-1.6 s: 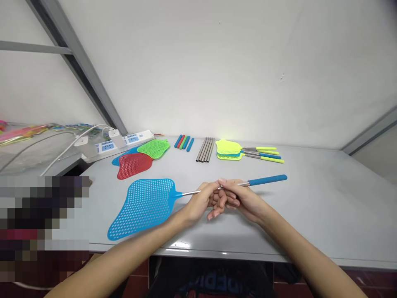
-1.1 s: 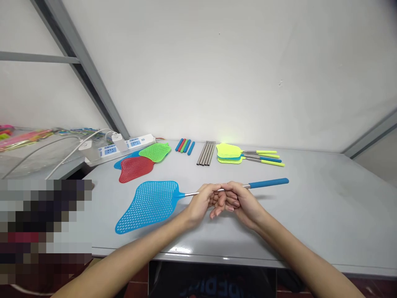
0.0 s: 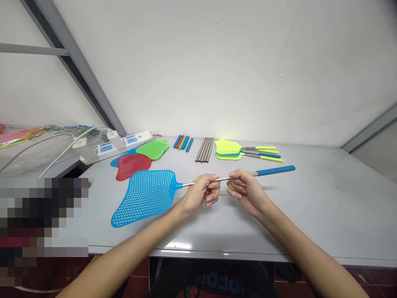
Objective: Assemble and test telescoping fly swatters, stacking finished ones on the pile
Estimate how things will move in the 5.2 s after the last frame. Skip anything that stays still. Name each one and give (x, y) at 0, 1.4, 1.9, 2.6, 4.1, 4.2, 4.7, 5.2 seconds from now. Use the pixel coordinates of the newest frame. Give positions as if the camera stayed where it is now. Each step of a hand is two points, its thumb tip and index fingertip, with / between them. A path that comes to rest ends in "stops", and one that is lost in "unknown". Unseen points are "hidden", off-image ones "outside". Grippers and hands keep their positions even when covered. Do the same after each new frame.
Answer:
blue telescoping fly swatter: (202, 182) (198, 179) (190, 184) (190, 182) (191, 180) (190, 180) (190, 178) (190, 176)
left hand: (217, 176)/(208, 191) (215, 173)/(209, 191) (219, 178)/(215, 197) (213, 171)/(218, 195) (215, 172)/(218, 187) (213, 171)/(217, 187) (211, 170)/(213, 186) (209, 169)/(208, 182)
right hand: (231, 174)/(247, 185) (230, 174)/(242, 189) (224, 179)/(233, 195) (224, 175)/(231, 193) (229, 173)/(243, 183) (229, 173)/(243, 183) (230, 171)/(243, 182) (231, 170)/(245, 180)

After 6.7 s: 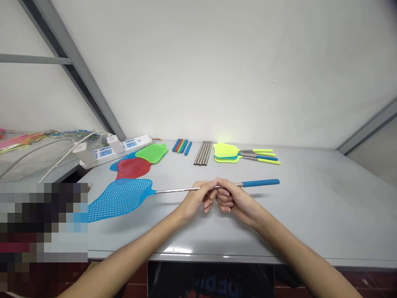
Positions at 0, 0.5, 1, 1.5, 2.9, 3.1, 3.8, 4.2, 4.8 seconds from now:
blue telescoping fly swatter: (179, 190) (178, 187) (177, 188) (177, 189) (179, 180) (179, 179) (179, 178) stops
left hand: (216, 180)/(211, 199) (216, 181)/(211, 197) (216, 182)/(209, 196) (216, 181)/(209, 196) (209, 176)/(196, 188) (209, 175)/(195, 187) (206, 173)/(193, 186) stops

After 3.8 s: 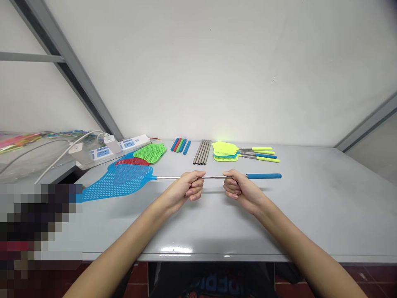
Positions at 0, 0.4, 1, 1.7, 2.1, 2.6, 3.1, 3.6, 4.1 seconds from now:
blue telescoping fly swatter: (177, 178) (177, 177) (179, 176) (169, 181) (165, 185) (163, 185) (163, 188) stops
left hand: (205, 172)/(192, 186) (204, 172)/(190, 184) (203, 171)/(191, 184) (212, 176)/(205, 194) (214, 178)/(210, 195) (214, 179)/(211, 196) (216, 180)/(213, 197) (214, 183)/(216, 198) (214, 183)/(220, 198)
right hand: (225, 174)/(238, 183) (227, 172)/(241, 182) (228, 171)/(242, 181) (221, 176)/(230, 194) (220, 177)/(229, 193) (219, 178)/(228, 194) (219, 178)/(228, 195) stops

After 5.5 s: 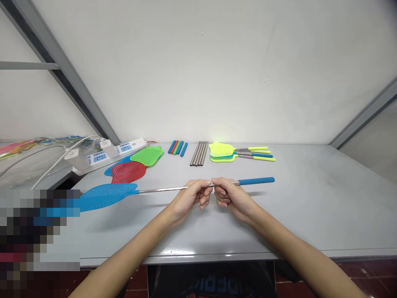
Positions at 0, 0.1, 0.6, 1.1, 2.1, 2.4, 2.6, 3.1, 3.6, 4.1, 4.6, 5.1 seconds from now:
blue telescoping fly swatter: (161, 190) (162, 190) (162, 188) (162, 184) (164, 182) (164, 182) (164, 182) stops
left hand: (210, 182)/(205, 196) (210, 181)/(205, 195) (209, 180)/(201, 193) (205, 177)/(196, 189) (200, 176)/(191, 187) (200, 176)/(191, 188) (199, 176)/(190, 187) (197, 175)/(187, 186) (194, 173)/(183, 184) (193, 172)/(183, 184) (197, 174)/(189, 187) (199, 174)/(195, 186)
right hand: (214, 181)/(227, 193) (214, 180)/(228, 192) (217, 180)/(230, 189) (221, 175)/(234, 185) (224, 174)/(238, 182) (225, 173)/(239, 182) (225, 173)/(240, 181) (226, 172)/(241, 181) (229, 170)/(244, 180) (228, 169)/(241, 180) (227, 169)/(233, 182) (226, 168)/(232, 179)

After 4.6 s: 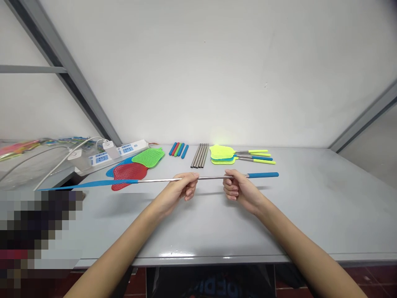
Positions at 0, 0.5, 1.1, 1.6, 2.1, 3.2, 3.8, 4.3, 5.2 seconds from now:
blue telescoping fly swatter: (163, 180) (164, 181) (165, 181) (166, 182) (166, 183) (166, 184) (167, 183) (173, 172) (191, 173)
left hand: (198, 176)/(190, 189) (200, 176)/(196, 188) (200, 178)/(197, 188) (201, 177)/(198, 188) (202, 177)/(199, 188) (201, 177)/(198, 188) (201, 177)/(199, 188) (197, 172)/(192, 184) (216, 188)/(215, 176)

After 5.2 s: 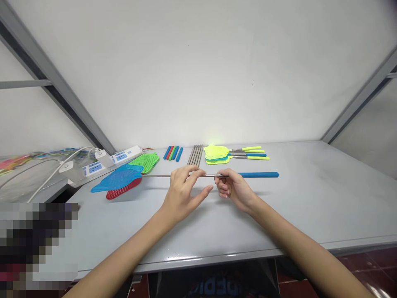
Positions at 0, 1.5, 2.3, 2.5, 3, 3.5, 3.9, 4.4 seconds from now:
blue telescoping fly swatter: (184, 175) (189, 180) (180, 180) (179, 180) (174, 182) (176, 182) (180, 182) (184, 181)
right hand: (222, 171)/(218, 183) (220, 173)/(216, 180) (222, 173)/(216, 175) (221, 173)/(216, 176) (222, 176)/(221, 179) (221, 170)/(217, 180) (217, 173)/(218, 185) (217, 176)/(229, 185)

